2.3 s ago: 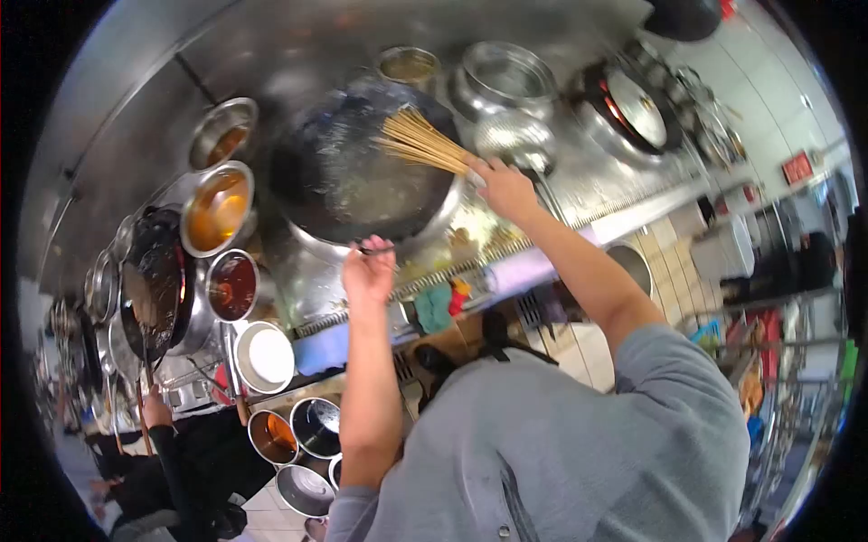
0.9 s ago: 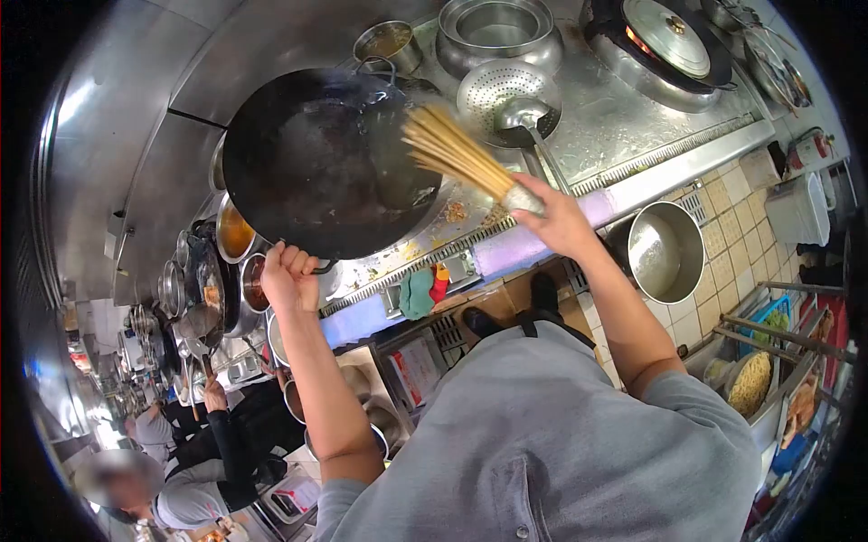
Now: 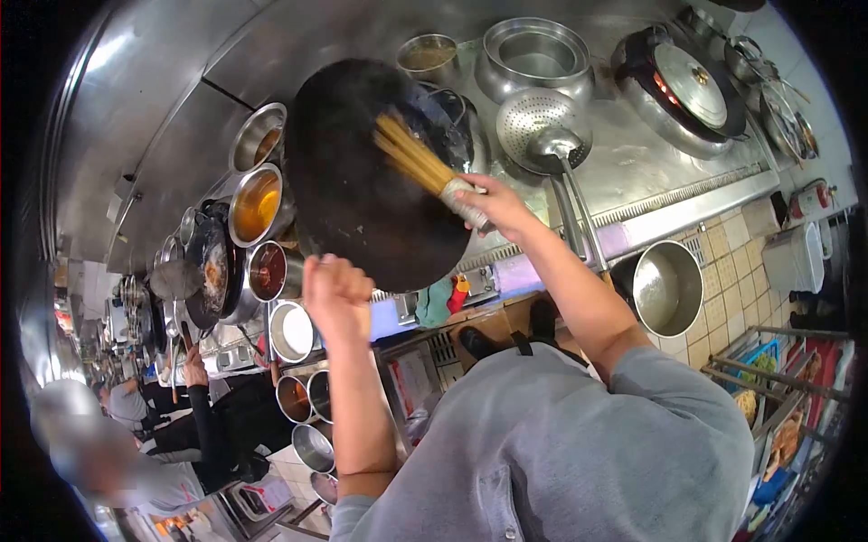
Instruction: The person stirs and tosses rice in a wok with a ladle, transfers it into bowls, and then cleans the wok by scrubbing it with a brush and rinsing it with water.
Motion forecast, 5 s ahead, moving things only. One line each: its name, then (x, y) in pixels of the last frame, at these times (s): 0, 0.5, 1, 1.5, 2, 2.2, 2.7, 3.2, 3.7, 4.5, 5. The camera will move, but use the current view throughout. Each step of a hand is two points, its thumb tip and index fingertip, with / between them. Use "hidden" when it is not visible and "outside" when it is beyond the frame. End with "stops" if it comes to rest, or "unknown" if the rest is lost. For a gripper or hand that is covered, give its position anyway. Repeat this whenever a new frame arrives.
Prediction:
large black wok: (377, 176) (386, 169) (383, 164) (383, 162) stops
bamboo wok brush: (429, 168) (458, 86) (383, 103) (397, 95) (384, 112) (417, 181) (423, 110) (459, 125) (531, 221) (520, 227) (520, 227)
metal ladle with wooden handle: (578, 198) (578, 198) (578, 198) (578, 198) (578, 198) (578, 198) (578, 198) (578, 198) (578, 198) (579, 79) (561, 63)
left hand: (333, 258)/(331, 279) (348, 255)/(347, 269) (400, 243)/(396, 244) (404, 238)/(398, 239) (401, 241)/(397, 237) (402, 241)/(398, 237) (397, 242)/(392, 238) (402, 240)/(401, 238) (405, 244)/(400, 236) (468, 425)/(463, 427) (413, 266)/(410, 264)
right hand: (458, 198)/(460, 177) (504, 145)/(493, 90) (379, 134)/(386, 117) (398, 124)/(406, 112) (397, 129)/(398, 112) (421, 167)/(417, 152) (420, 131)/(416, 120) (453, 141)/(451, 130) (550, 258)/(546, 235) (590, 121)/(594, 125) (576, 51)/(586, 54)

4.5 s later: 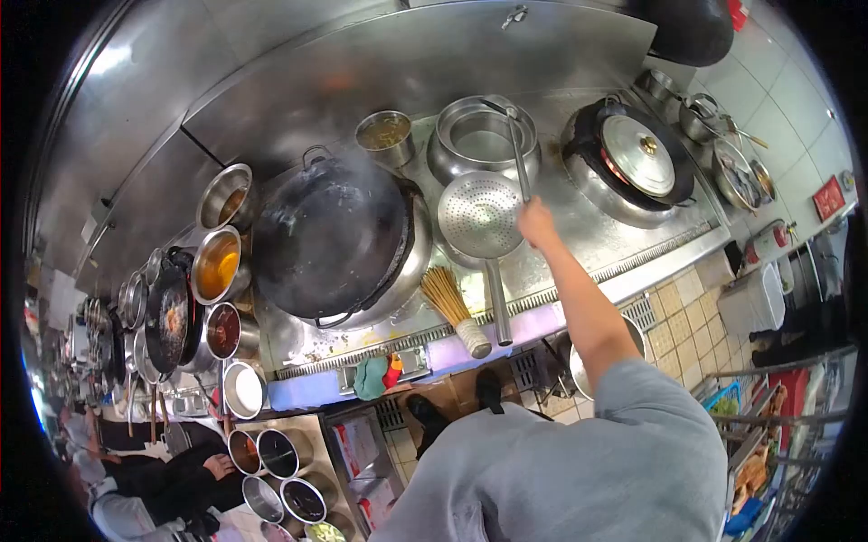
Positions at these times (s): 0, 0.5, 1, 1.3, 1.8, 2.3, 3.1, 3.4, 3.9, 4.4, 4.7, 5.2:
bamboo wok brush: (453, 309) (453, 309) (453, 309) (453, 309) (453, 309) (453, 309) (453, 309) (453, 309) (453, 309) (453, 309) (445, 304) (364, 236)
metal ladle with wooden handle: (519, 163) (492, 157) (421, 221) (411, 282) (336, 305) (487, 145) (447, 194) (406, 279) (392, 282) (510, 285) (496, 294) (496, 294)
left hand: (411, 487)/(406, 489) (348, 347)/(346, 344) (345, 329)/(340, 320) (362, 437)/(358, 430) (391, 484)/(393, 485) (387, 483)/(390, 482) (338, 318)/(338, 315) (317, 369)/(324, 365) (291, 377)/(299, 375) (340, 317)/(339, 317) stops
right hand: (524, 207)/(529, 210) (501, 150)/(510, 153) (463, 252)/(436, 252) (453, 325)/(431, 327) (348, 333)/(349, 340) (471, 190)/(476, 183) (480, 221)/(460, 216) (449, 337)/(408, 334) (427, 386)/(415, 368) (527, 363)/(538, 344) (458, 336)/(467, 311) (391, 242)/(376, 225)

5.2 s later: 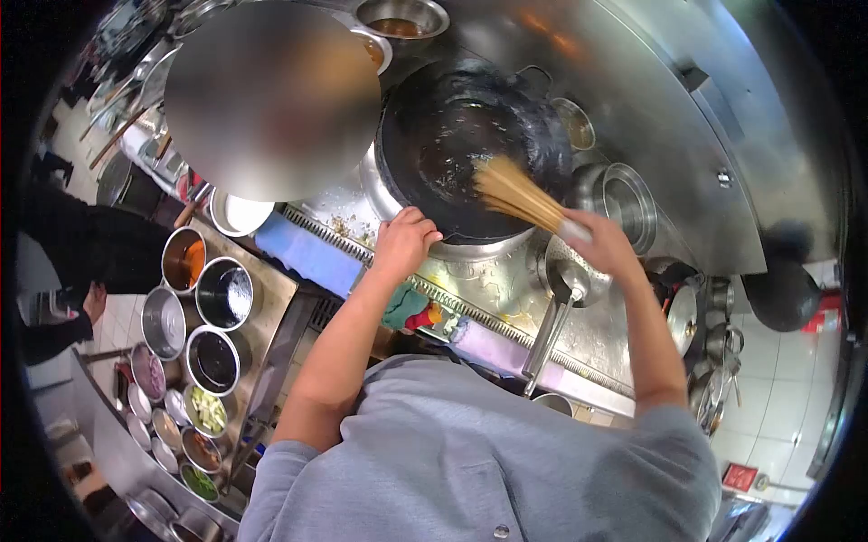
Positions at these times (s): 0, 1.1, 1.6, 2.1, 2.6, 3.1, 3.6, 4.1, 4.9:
large black wok: (475, 150) (475, 149) (473, 149) (469, 150) (471, 152) (470, 151) (460, 163) (477, 165) (490, 179)
bamboo wok brush: (526, 199) (477, 178) (451, 181) (485, 209) (517, 185) (488, 205) (591, 228) (585, 274) (504, 207)
left hand: (439, 237)/(432, 234) (437, 236)/(430, 232) (435, 236)/(425, 233) (431, 236)/(423, 234) (430, 234)/(422, 231) (411, 204)/(413, 213) (383, 191)/(367, 202) (429, 155)/(410, 171) (434, 180)/(413, 195)
right hand: (569, 245)/(567, 217) (514, 198)/(510, 183) (474, 203)/(475, 182) (510, 225)/(511, 208) (528, 204)/(528, 196) (522, 234)/(523, 227) (596, 271)/(608, 261) (589, 330)/(602, 316) (530, 256)/(530, 241)

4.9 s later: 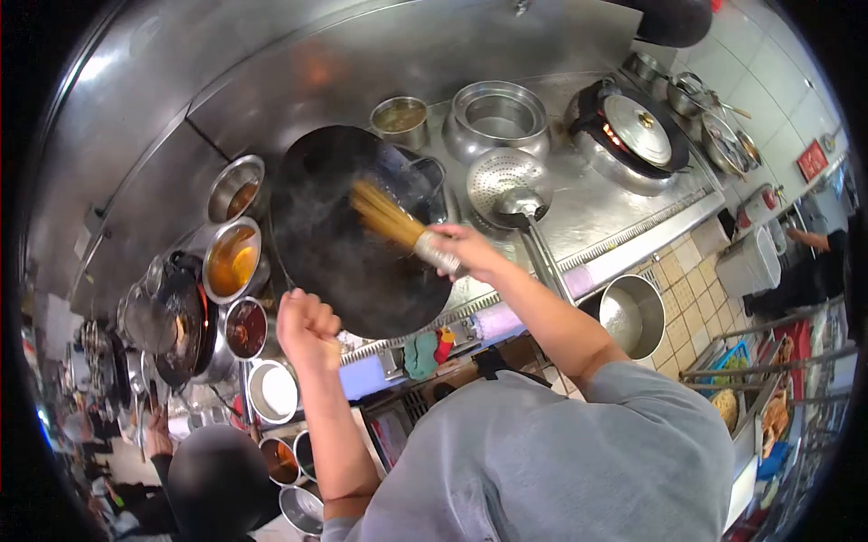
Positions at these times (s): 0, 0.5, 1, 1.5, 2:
bamboo wok brush: (403, 228) (493, 274) stops
left hand: (302, 293)/(302, 311) (328, 332)/(332, 349) (365, 299)/(360, 300) (465, 350)/(459, 335) (511, 357)/(498, 358)
right hand: (434, 243)/(431, 231) (514, 297)/(509, 280) (509, 357)/(510, 341) (572, 421)/(571, 419) (635, 466)/(632, 468)

